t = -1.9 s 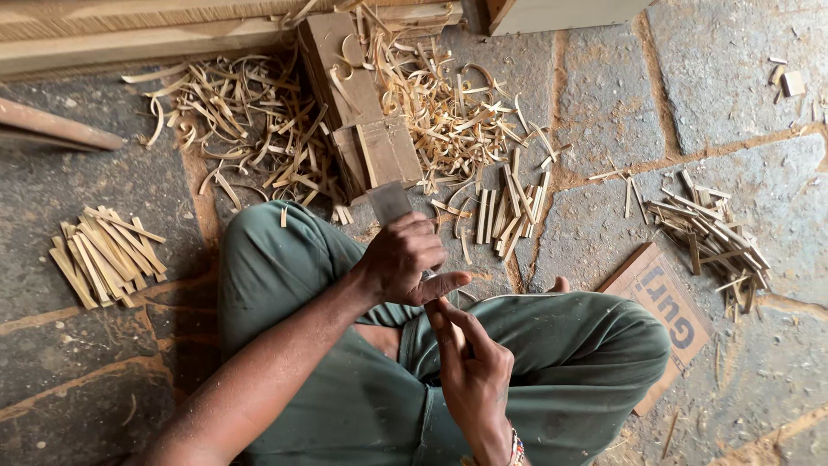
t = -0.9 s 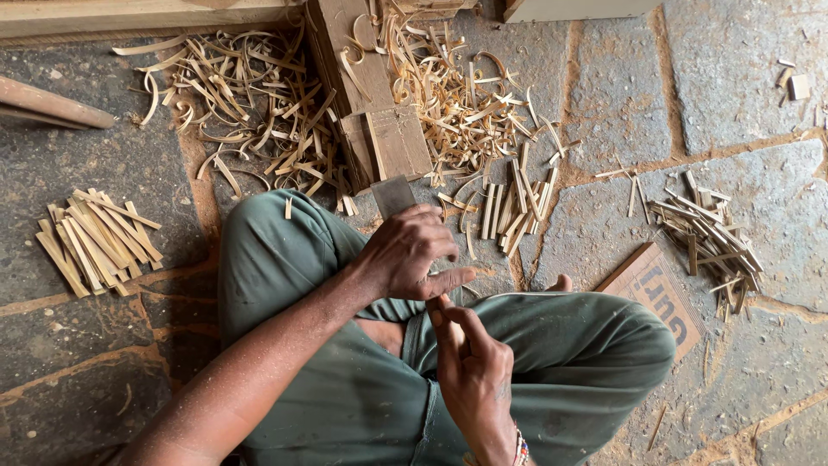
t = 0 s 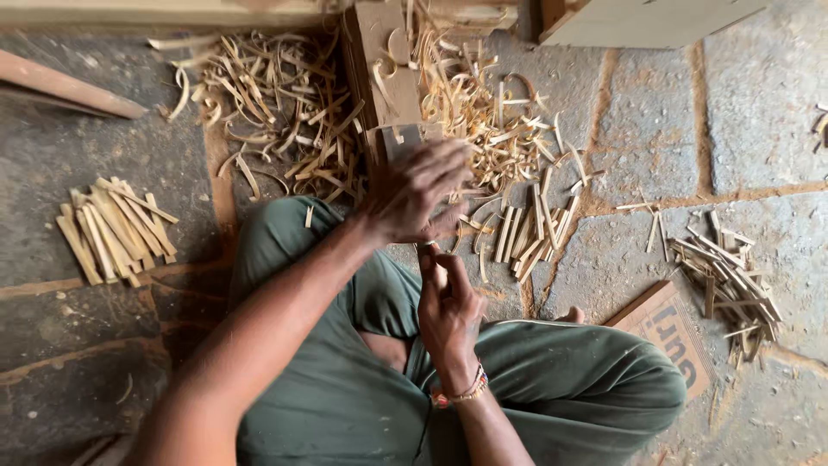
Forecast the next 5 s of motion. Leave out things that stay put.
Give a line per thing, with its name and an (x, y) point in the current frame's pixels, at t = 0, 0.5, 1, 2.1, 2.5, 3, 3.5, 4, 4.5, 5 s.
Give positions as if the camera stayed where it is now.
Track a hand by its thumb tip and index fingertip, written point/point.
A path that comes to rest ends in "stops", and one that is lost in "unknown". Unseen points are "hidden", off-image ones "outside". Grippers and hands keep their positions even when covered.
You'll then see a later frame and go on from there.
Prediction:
wide-blade chisel: (419, 207) (415, 208) (440, 270) (428, 265) (421, 207) (469, 219) (441, 217) stops
thin wooden strip: (397, 156) (397, 156) (397, 156) (397, 156) (397, 156) (397, 156) (393, 153) (414, 144) (382, 145) (388, 162)
left hand: (468, 201)/(471, 163) (298, 77)/(241, 61) (480, 305)/(469, 263) (456, 290)/(475, 256) (460, 218)/(476, 178) (382, 157)/(376, 156) (390, 152)/(382, 147) (408, 156)/(402, 148) (388, 151)/(374, 146) (392, 141)/(377, 145)
right hand: (430, 264)/(431, 266) (425, 255)/(423, 252) (460, 338)/(462, 320) (442, 335)/(444, 340) (432, 266)/(434, 269) (475, 269)/(471, 260) (445, 264)/(447, 252) stops

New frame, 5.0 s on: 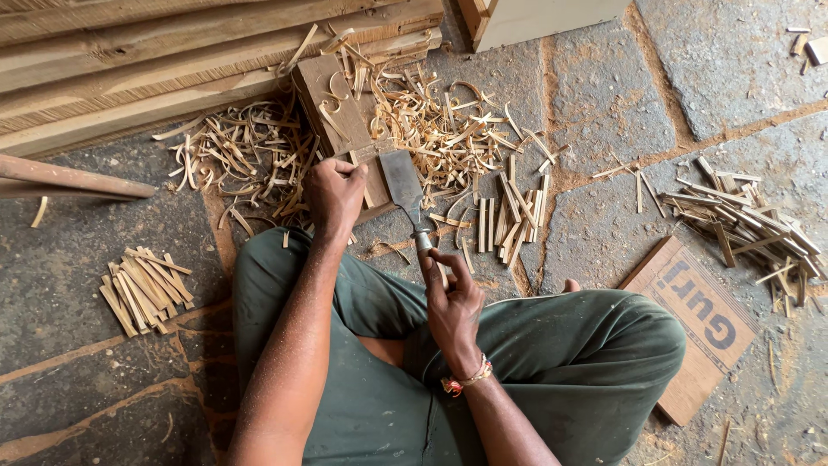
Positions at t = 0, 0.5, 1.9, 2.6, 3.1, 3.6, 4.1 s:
wide-blade chisel: (417, 221) (420, 266) (401, 218) (417, 267) (415, 263) (399, 215) (424, 215)
left hand: (363, 167)/(352, 174) (460, 280)/(449, 259) (442, 215)/(443, 182) (463, 286)/(442, 272) (459, 282)/(463, 250) (445, 201)/(448, 166) (375, 175)/(352, 179)
right hand: (431, 264)/(431, 255) (452, 325)/(453, 306) (418, 260)/(418, 259) (448, 327)/(448, 310) (436, 316)/(439, 319) (413, 252)/(414, 257) (441, 255)/(441, 246)

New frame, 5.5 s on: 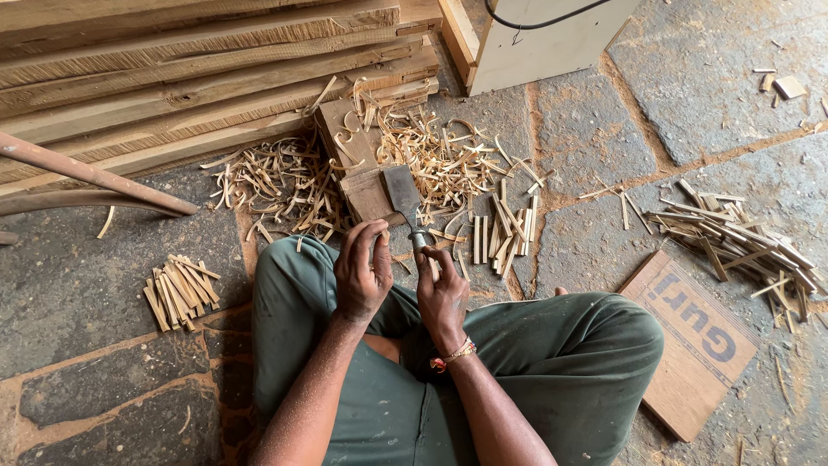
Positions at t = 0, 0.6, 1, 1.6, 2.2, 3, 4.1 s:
wide-blade chisel: (414, 227) (415, 229) (416, 231) (412, 273) (415, 281) (407, 254) (422, 233)
thin wooden strip: (384, 233) (363, 193) (366, 200) (364, 197) (364, 197) hidden (363, 197)
left hand: (383, 238)/(380, 226) (360, 200)/(364, 211) (363, 207)/(366, 209) (449, 273)/(436, 272) (454, 290)/(446, 275) (444, 253)/(446, 223) (371, 204)/(368, 211)
right hand: (423, 257)/(424, 253) (423, 261)/(426, 256) (426, 266)/(429, 259) (439, 316)/(438, 303) (434, 326)/(436, 323) (421, 292)/(422, 292) (439, 268)/(441, 260)

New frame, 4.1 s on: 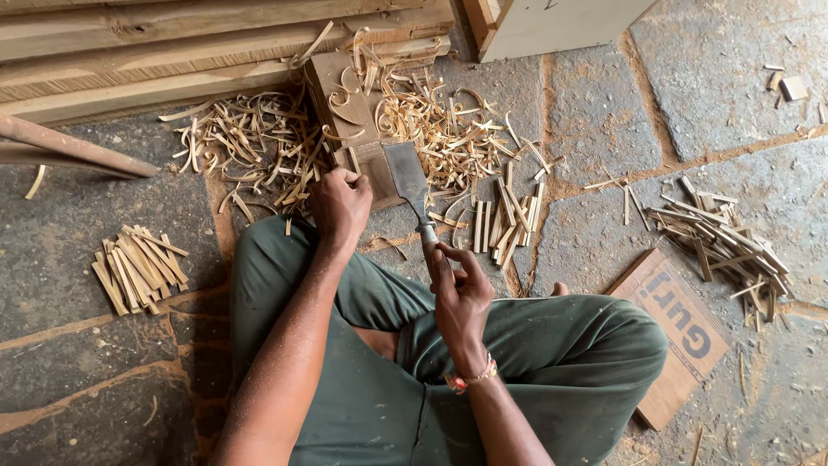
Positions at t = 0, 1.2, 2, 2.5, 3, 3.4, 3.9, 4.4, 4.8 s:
wide-blade chisel: (422, 216) (408, 264) (423, 223) (409, 224) (401, 220) (404, 218) (407, 229) (375, 222) (378, 221)
thin wooden strip: (356, 168) (366, 177) (363, 175) (361, 158) (367, 202) (137, 235) hidden hidden hidden
left hand: (363, 176)/(359, 184) (436, 275)/(449, 239) (362, 173)/(354, 180) (362, 178)/(354, 176) (362, 209)/(358, 197) (151, 242)/(145, 239) (146, 221)/(140, 218) (453, 216)/(452, 222) (455, 218)/(455, 219)
right hand: (439, 257)/(440, 247) (425, 314)/(429, 320) (439, 262)/(440, 254) (423, 261)/(425, 257) (413, 258)/(416, 252) (417, 254)/(420, 247) (409, 261)/(414, 248) (363, 281)/(374, 279) (362, 274)/(381, 255)

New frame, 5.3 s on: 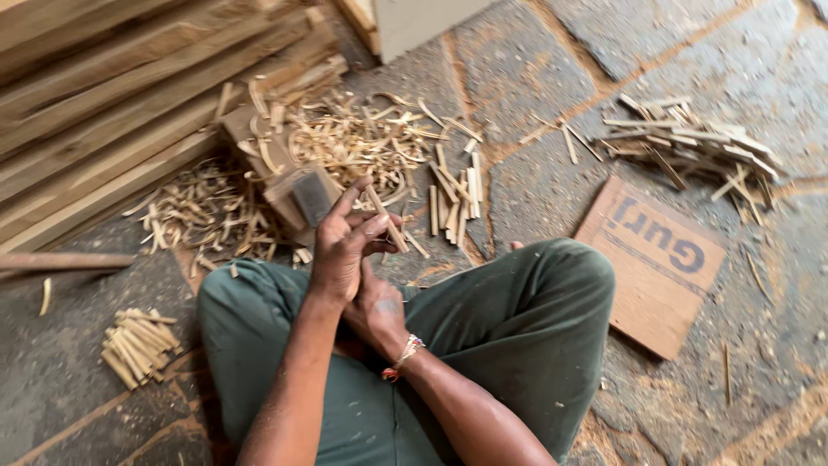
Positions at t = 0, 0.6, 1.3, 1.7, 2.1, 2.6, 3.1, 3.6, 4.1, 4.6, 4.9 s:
wide-blade chisel: (334, 238) (372, 224) (366, 228) (367, 229) (374, 227) (377, 271) (370, 270) (391, 261) (390, 253) stops
thin wooden strip: (386, 217) (263, 203) (301, 196) (298, 199) (295, 201) (295, 201) (295, 201) (295, 201) (311, 200) (315, 203) (308, 201)
left hand: (380, 219)/(369, 181) (263, 211)/(258, 214) (331, 209)/(317, 226) (328, 209)/(320, 226) (300, 202)/(303, 221) (409, 275)/(389, 278) (409, 268)/(381, 273) (340, 204)/(338, 208) (319, 205)/(317, 199) (313, 211)/(321, 202) (333, 220)/(321, 205)
right hand: (340, 291)/(354, 273) (367, 270)/(387, 250) (364, 275)/(383, 255) (365, 275)/(386, 254) (377, 271)/(396, 243) (410, 318)/(409, 299) (403, 315)/(403, 296) (417, 305)/(418, 285) (410, 293)/(413, 276) stops

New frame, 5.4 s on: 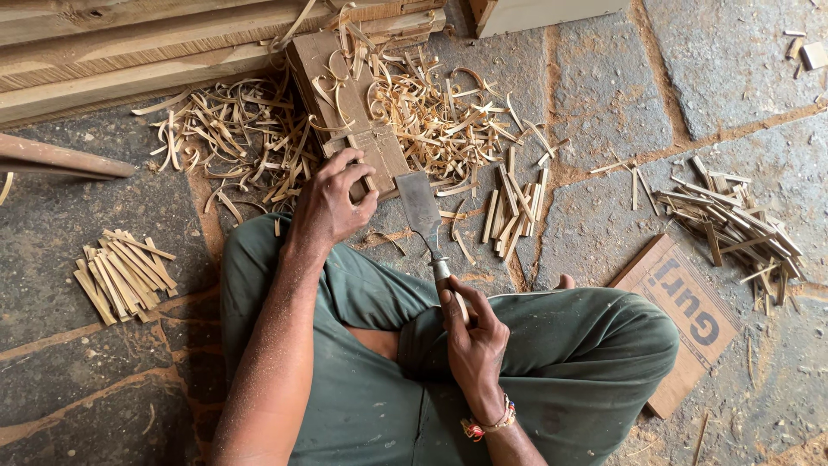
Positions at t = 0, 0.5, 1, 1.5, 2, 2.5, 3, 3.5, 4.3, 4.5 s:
wide-blade chisel: (433, 247) (427, 260) (418, 262) (417, 264) (399, 215) (425, 203) (421, 262) (415, 265) (416, 266) (414, 259)
left hand: (370, 194)/(369, 172) (461, 272)/(442, 252) (460, 269)/(418, 265) (461, 277)/(435, 265) (443, 219)/(442, 180) (429, 211)/(436, 166) (466, 268)/(434, 264) (459, 269)/(427, 264) (453, 282)/(456, 245) (445, 268)/(456, 225)
right hand: (448, 295)/(453, 278) (454, 322)/(456, 302) (446, 320)/(448, 303) (442, 320)/(440, 313) (418, 262)/(421, 264) (445, 253)/(441, 242) (456, 321)/(453, 304) (447, 322)/(444, 306) (444, 322)/(442, 317) (440, 314)/(440, 315)

